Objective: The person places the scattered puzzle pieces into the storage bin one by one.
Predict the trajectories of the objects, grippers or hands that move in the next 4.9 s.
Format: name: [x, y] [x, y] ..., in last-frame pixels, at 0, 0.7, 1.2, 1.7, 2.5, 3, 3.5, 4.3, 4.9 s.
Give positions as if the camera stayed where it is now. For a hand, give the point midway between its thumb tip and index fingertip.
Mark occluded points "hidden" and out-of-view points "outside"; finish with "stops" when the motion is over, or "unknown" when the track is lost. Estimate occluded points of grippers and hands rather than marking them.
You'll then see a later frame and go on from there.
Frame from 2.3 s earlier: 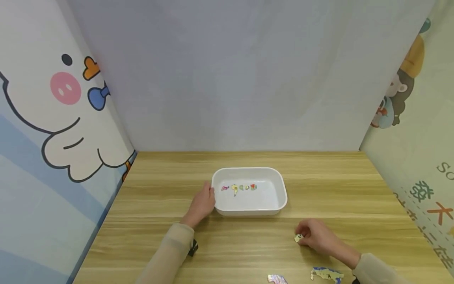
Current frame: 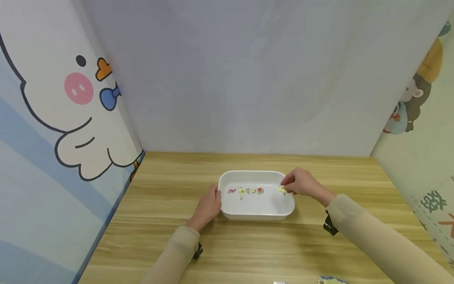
small yellow puzzle piece: [282, 189] [276, 185] [272, 184] [270, 188] [266, 190] hidden hidden [268, 192] [268, 192]
right hand: [277, 185] [271, 181] [268, 180] [266, 182] [265, 185] unknown

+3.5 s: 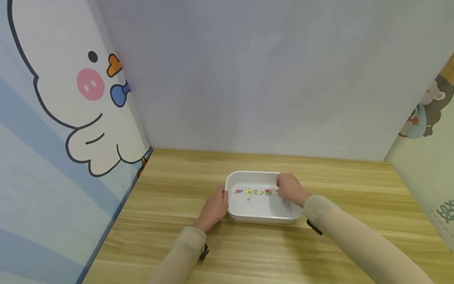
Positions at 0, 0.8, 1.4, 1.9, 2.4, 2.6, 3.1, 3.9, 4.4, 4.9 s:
purple dinosaur puzzle piece: outside outside outside outside outside outside [288, 275] [288, 270] [288, 255] [277, 225]

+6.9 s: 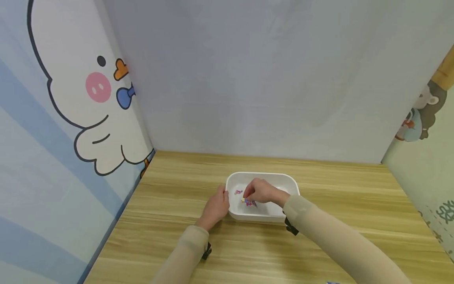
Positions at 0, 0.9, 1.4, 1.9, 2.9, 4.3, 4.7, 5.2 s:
long yellow and blue puzzle piece: [334, 283] [334, 283] [334, 283] [334, 283] [334, 283] [334, 283] outside outside
right hand: [243, 196] [239, 201] [238, 201] [238, 198] [263, 194] outside stops

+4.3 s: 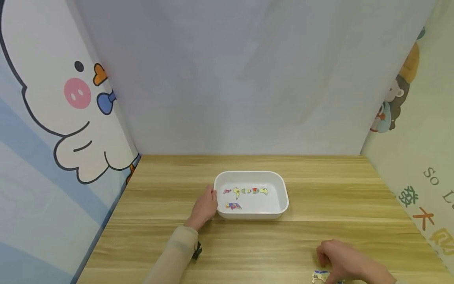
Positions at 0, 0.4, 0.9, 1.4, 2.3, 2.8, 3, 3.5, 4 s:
long yellow and blue puzzle piece: [324, 277] [324, 274] [323, 272] [321, 269] [316, 252] [312, 240] [310, 234] [302, 220] [291, 211]
right hand: [316, 268] [315, 266] [315, 266] [313, 263] [308, 246] [301, 235] [299, 231] [292, 217] [284, 209]

